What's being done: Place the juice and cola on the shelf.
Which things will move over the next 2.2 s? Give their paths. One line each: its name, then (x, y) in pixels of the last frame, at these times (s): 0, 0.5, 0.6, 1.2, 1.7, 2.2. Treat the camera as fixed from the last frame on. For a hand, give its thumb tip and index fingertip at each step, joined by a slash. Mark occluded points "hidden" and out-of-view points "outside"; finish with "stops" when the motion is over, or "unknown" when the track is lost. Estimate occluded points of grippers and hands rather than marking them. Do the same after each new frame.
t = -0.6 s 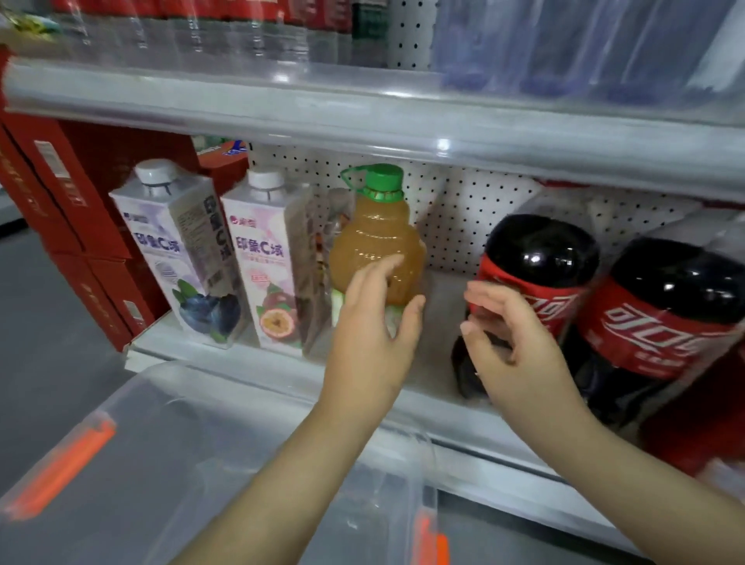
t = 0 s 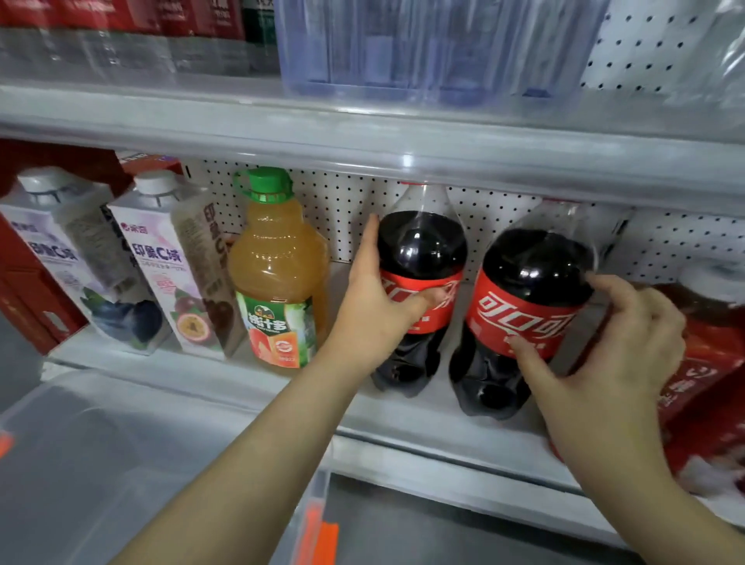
left hand: (443, 298)/(378, 213) (438, 303)/(381, 217) (434, 302)/(381, 219) (432, 313)/(391, 248) stops
right hand: (514, 350)/(583, 284) (490, 322)/(579, 281) (491, 322)/(552, 301) (489, 341)/(558, 294) (490, 358)/(562, 293) (483, 360)/(564, 303)

